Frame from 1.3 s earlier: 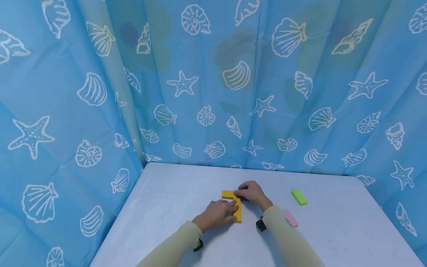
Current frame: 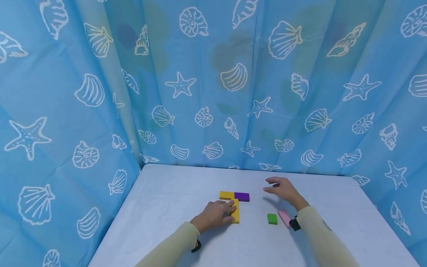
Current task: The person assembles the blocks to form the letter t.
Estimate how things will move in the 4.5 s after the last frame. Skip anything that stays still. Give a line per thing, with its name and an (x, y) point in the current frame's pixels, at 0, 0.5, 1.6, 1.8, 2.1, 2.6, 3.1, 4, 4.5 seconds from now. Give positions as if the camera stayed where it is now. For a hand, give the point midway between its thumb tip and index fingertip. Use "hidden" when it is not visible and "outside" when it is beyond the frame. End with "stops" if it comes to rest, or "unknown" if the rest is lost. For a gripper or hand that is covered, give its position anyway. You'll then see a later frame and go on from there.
light green rectangular block: (296, 197) (296, 197) (296, 197) (295, 196) (294, 195) (289, 195) (280, 192) (263, 188) (253, 185)
right hand: (266, 183) (276, 183) (292, 190) (293, 191) (291, 191) (289, 190) (280, 187) (264, 184) (254, 182)

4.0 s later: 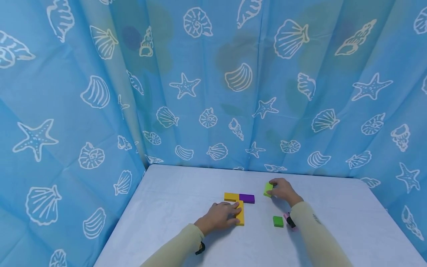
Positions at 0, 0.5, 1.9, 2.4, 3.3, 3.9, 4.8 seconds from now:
light green rectangular block: (268, 190) (258, 187) (243, 186) (240, 187) stops
right hand: (269, 185) (259, 183) (245, 182) stops

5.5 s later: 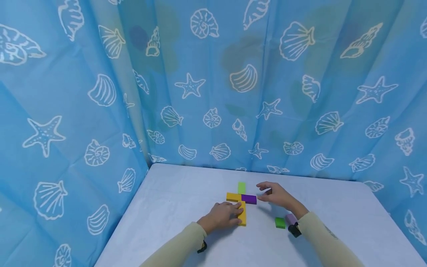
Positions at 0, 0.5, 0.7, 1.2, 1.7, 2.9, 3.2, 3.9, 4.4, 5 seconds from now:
green square block: (280, 222) (280, 222) (280, 222) (280, 222) (279, 222) (267, 231) (263, 234) (257, 237) (251, 236) (247, 234)
right hand: (258, 190) (268, 201) (272, 207) (276, 215) (279, 218) (268, 228) (265, 227) (258, 233) (254, 232) (250, 230)

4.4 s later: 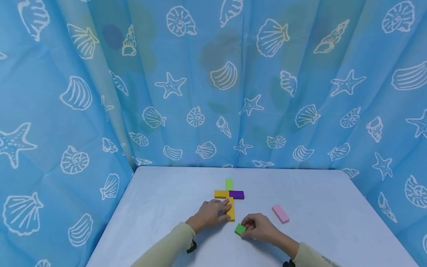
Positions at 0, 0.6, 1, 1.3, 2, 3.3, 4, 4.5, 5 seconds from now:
right hand: (243, 226) (239, 225) (238, 224) (238, 224) (237, 223) (263, 213) (275, 207) (281, 206) (278, 209)

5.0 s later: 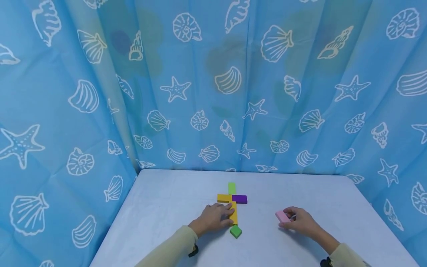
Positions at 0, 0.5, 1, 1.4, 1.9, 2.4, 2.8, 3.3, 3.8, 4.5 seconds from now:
pink rectangular block: (283, 217) (281, 223) (279, 224) (276, 224) (268, 227) (258, 230) (253, 232) stops
right hand: (282, 214) (280, 220) (281, 222) (278, 223) (271, 225) (261, 229) (257, 229) (255, 229) stops

